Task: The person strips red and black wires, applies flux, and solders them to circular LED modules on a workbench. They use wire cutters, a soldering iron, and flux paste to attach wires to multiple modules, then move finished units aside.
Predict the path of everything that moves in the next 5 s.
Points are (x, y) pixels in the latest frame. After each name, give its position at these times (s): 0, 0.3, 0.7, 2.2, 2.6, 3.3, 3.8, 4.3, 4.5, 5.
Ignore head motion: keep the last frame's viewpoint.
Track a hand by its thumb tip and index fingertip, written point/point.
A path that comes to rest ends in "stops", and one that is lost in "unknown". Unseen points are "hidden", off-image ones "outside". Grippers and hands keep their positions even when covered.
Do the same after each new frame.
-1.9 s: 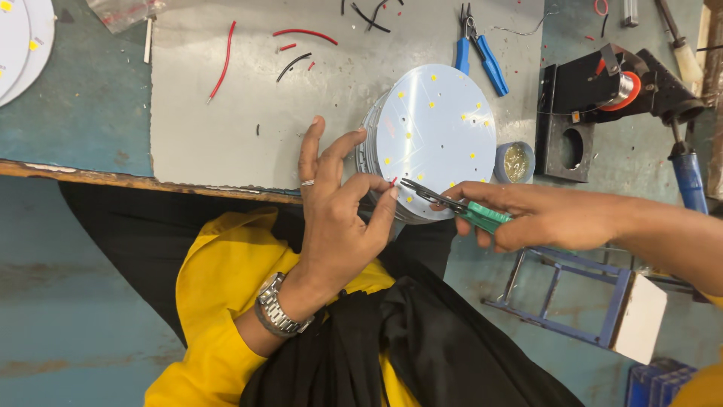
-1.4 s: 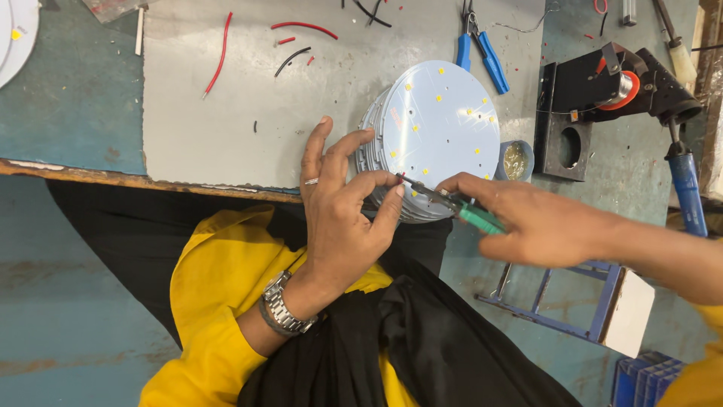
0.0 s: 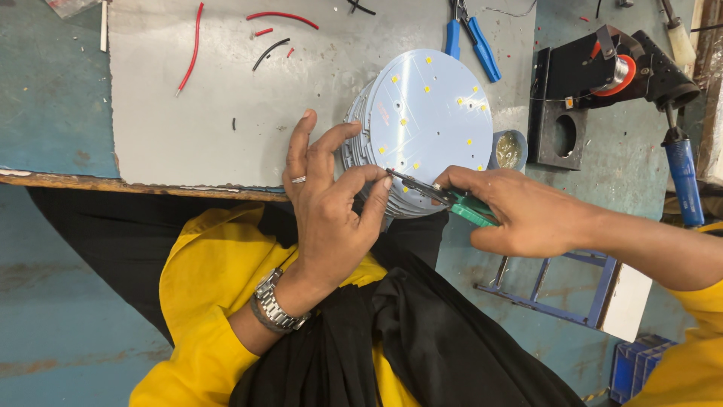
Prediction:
green-handled wire stripper: (452, 200) (450, 199) (453, 196) hidden hidden (446, 2) stops
round LED module: (430, 122) (431, 121) (432, 122) (456, 194) (464, 159) (452, 140) (445, 136) stops
small blue flux cup: (508, 151) (508, 151) (508, 151) (508, 151) (508, 151) (508, 151) (508, 151) (474, 143) (440, 146) (443, 151)
short red wire: (390, 172) (390, 171) (390, 172) hidden hidden (393, 184) (368, 189) (379, 182) stops
left hand: (387, 184)/(380, 182) (390, 187)/(382, 184) (394, 186)/(384, 181) (373, 144)/(364, 151) (396, 174)/(390, 174) (371, 185)/(366, 184) (324, 192)/(330, 190) (342, 189)/(342, 192) (347, 193)/(345, 196) (356, 203)/(351, 190)

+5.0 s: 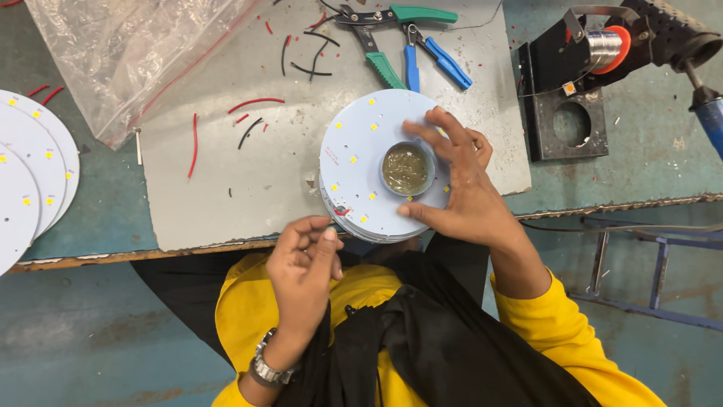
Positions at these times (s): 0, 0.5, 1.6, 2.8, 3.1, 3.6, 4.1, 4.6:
small blue flux cup: (407, 170) (379, 175) (359, 178) (351, 185) (352, 187) (352, 188) (355, 186) (363, 184)
short red wire: (342, 211) (342, 209) (344, 203) (348, 202) stops
left hand: (333, 233)/(330, 222) (350, 240)/(334, 213) (369, 248)/(343, 206) (374, 243)/(346, 204) stops
right hand: (401, 214)/(439, 114) (387, 203)/(412, 126) (384, 202)/(354, 124) (372, 197)/(326, 156) (370, 198)/(324, 157) (372, 200)/(326, 161) (374, 198)/(329, 160) (384, 196)/(338, 153)

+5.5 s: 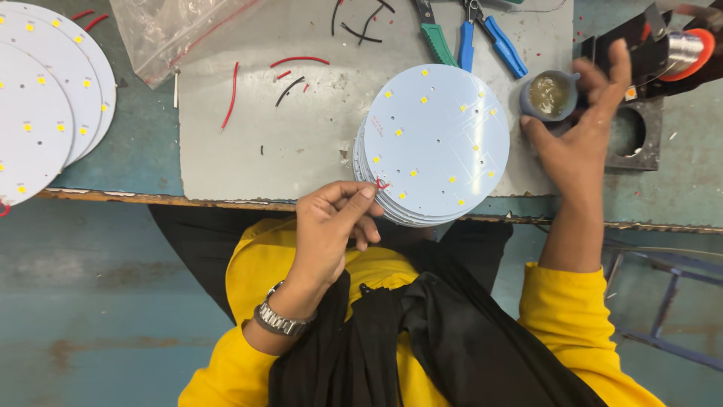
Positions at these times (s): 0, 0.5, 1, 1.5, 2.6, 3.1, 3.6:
short red wire: (381, 185) (382, 185) (382, 186) (382, 189) (376, 194) (362, 200) (365, 200)
left hand: (368, 191)/(376, 193) (372, 184)/(375, 190) (375, 185)/(375, 192) (373, 185)/(374, 195) (366, 191)/(370, 198) (351, 194)/(354, 204) (354, 196)/(357, 205)
right hand: (532, 126)/(618, 60) (427, 190)/(429, 153) stops

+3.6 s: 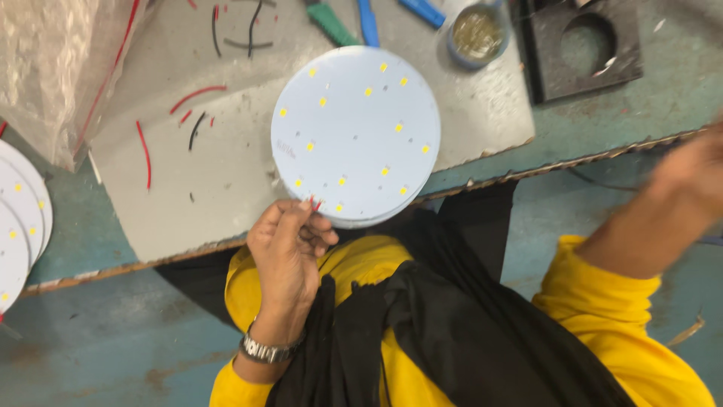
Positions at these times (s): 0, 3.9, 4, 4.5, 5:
blue-handled soldering iron: hidden hidden outside (460, 126) (466, 117)
short red wire: (314, 205) (323, 200) (327, 194) (333, 187) (338, 187)
left hand: (301, 205)/(307, 213) (312, 202)/(319, 207) (319, 195)/(325, 201) (325, 184)/(331, 195) (330, 191)/(334, 198)

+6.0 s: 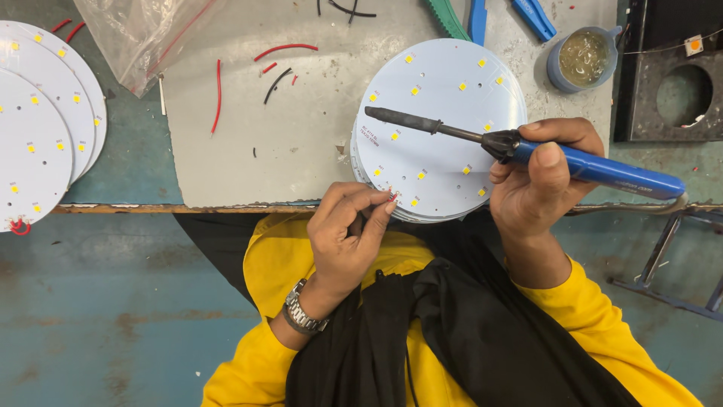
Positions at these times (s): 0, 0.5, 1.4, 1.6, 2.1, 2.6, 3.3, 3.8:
blue-handled soldering iron: (537, 153) (563, 161) (559, 185) (569, 194) (580, 182) (572, 196) (567, 198) (563, 196)
right hand: (553, 153)/(536, 139) (595, 154)/(584, 143) (530, 183)/(534, 170) (542, 184)/(597, 156) (570, 173)/(618, 140) (536, 199)/(535, 181) (533, 200)/(535, 180) (519, 196)/(522, 178)

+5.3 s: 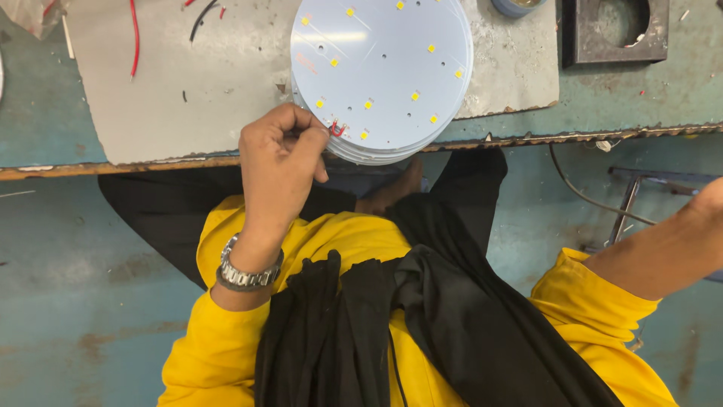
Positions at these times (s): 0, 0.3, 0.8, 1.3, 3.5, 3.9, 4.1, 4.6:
green-handled wire stripper: outside outside outside hidden hidden hidden (490, 145) (440, 204)
short red wire: (336, 130) (339, 132) (350, 70) stops
curved red wire: outside outside outside outside (244, 124) (302, 136) (391, 143) (421, 156)
left hand: (321, 129)/(324, 137) (311, 130)/(324, 138) (273, 134)/(289, 139) (286, 112)/(301, 103) (239, 129)/(249, 123) (298, 141)/(310, 135) (376, 149)/(386, 144) (417, 160)/(416, 158)

